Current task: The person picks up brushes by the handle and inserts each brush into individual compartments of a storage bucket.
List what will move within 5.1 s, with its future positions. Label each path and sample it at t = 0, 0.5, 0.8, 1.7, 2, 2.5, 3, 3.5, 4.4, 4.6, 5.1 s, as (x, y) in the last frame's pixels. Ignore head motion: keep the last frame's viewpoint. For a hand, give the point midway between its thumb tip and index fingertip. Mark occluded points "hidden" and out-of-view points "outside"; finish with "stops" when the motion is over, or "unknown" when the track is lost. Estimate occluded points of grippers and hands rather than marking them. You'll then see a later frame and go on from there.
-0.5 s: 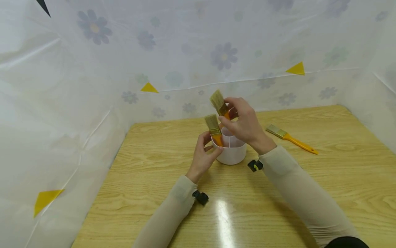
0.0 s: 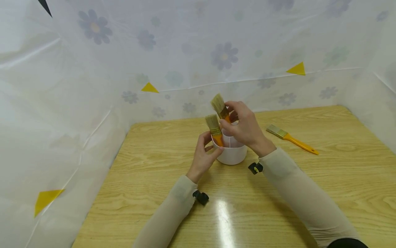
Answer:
orange-handled paintbrush: (226, 118) (227, 120) (228, 122) (228, 126) (228, 127) stops
right hand: (225, 113) (224, 115) (225, 118) (226, 122) (226, 123) (227, 124) stops

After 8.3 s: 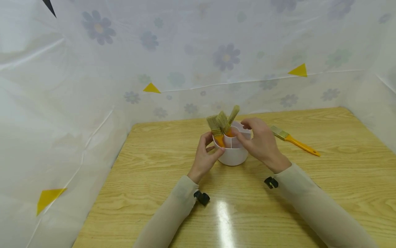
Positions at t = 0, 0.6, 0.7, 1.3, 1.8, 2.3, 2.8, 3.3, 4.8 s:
right hand: (240, 130) (247, 128) (248, 128) (253, 128) (257, 127) (260, 126) (263, 125) (266, 124) (272, 127)

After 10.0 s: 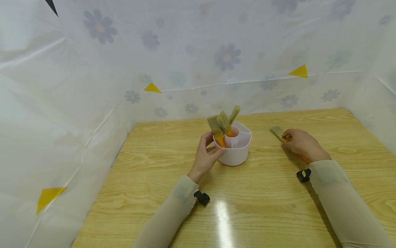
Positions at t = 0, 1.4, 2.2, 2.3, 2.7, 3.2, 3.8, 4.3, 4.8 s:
orange-handled paintbrush: (287, 141) (285, 142) (285, 142) (285, 142) (285, 142) (285, 141) (284, 138) (283, 136) (283, 134)
right hand: (283, 140) (282, 141) (281, 141) (282, 141) (282, 141) (281, 139) (280, 137) (280, 135) (278, 133)

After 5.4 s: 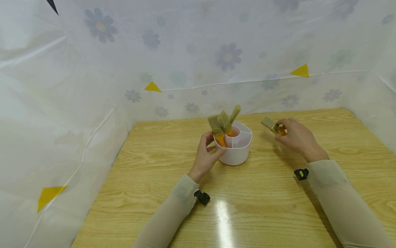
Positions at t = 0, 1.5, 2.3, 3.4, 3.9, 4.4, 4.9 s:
orange-handled paintbrush: (282, 132) (278, 129) (276, 129) (272, 130) (268, 130) (264, 129) (261, 127)
right hand: (279, 130) (274, 126) (271, 126) (266, 125) (263, 126) (260, 125) (256, 123)

